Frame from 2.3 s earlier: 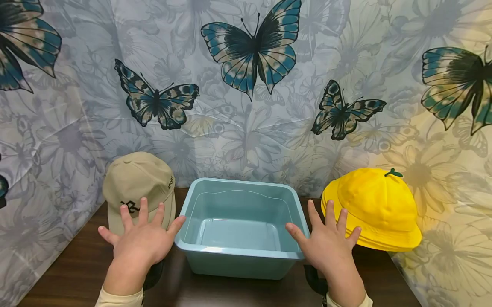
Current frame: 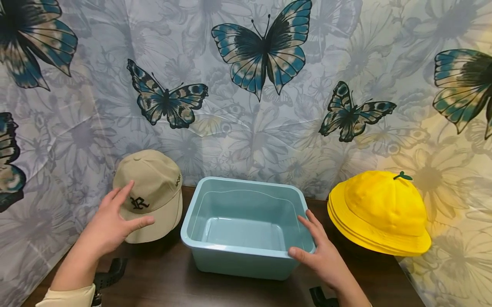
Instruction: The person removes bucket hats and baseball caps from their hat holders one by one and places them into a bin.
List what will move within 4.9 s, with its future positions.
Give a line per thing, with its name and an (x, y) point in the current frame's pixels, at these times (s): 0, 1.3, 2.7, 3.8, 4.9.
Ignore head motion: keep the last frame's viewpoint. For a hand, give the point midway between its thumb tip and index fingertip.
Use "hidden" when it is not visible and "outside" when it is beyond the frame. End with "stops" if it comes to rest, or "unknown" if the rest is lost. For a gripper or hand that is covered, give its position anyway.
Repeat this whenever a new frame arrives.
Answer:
beige baseball cap with R logo: (148, 193) (148, 193) (140, 198) (139, 198) (139, 186)
left hand: (146, 199) (120, 226) (110, 227) (104, 226) (99, 216)

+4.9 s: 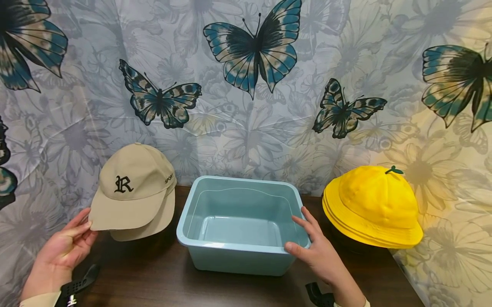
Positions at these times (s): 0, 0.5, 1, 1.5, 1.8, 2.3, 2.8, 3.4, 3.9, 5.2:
beige baseball cap with R logo: (132, 185) (129, 178) (122, 169) (128, 158) (131, 152) (161, 151) (199, 166) (221, 183) (234, 195) (240, 213)
left hand: (93, 217) (90, 210) (86, 202) unknown

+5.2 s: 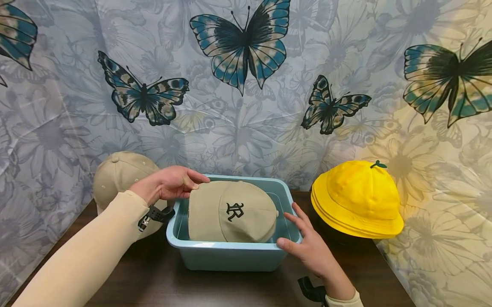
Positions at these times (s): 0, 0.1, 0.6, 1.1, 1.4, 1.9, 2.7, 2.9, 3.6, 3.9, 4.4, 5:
beige baseball cap with R logo: (232, 211) (232, 213) (230, 224) (230, 224) (230, 224) (230, 224) (236, 233) (236, 233) (231, 228) stops
left hand: (210, 184) (210, 185) (215, 183) (237, 200) (254, 209) (258, 218) (254, 238) (254, 240) (255, 198) (241, 179) (186, 170) (66, 185)

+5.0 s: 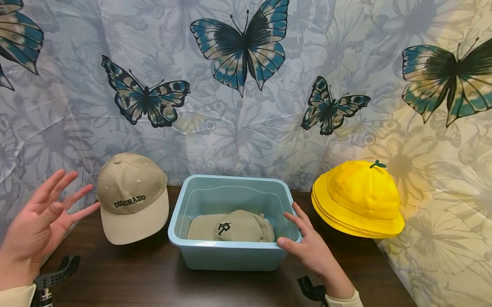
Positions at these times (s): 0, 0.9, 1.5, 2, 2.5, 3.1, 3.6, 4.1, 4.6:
beige Colorado baseball cap: (133, 198) (133, 198) (133, 198) (133, 198) (133, 198) (142, 201) (139, 199) (135, 193) (126, 185)
left hand: (71, 184) (95, 215) (110, 224) (110, 226) (113, 227) (109, 229) (101, 225) (93, 216) (80, 208)

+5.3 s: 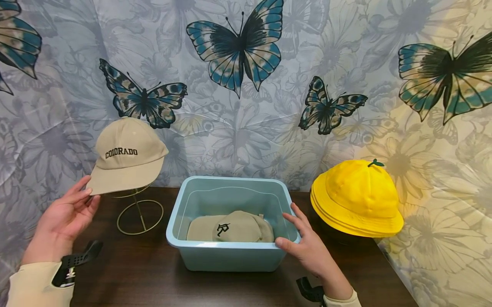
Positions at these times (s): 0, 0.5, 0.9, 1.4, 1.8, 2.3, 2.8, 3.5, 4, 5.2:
beige Colorado baseball cap: (128, 156) (146, 154) (163, 158) (183, 167) (197, 172) (214, 188) (225, 199) (231, 210) (232, 211) (236, 222)
left hand: (93, 184) (108, 178) (122, 173) (142, 172) (157, 172) (176, 177) (194, 178) (203, 184) (204, 187) (213, 191)

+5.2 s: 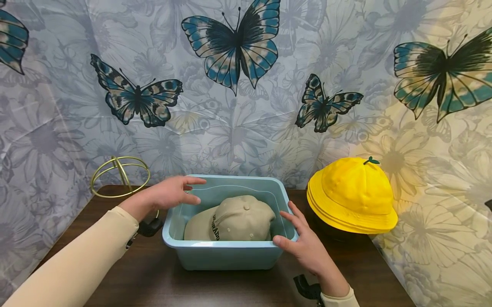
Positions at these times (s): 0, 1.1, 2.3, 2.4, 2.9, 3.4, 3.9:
left hand: (210, 191) (253, 226) (262, 239) (262, 239) (263, 238) (249, 216) (217, 197)

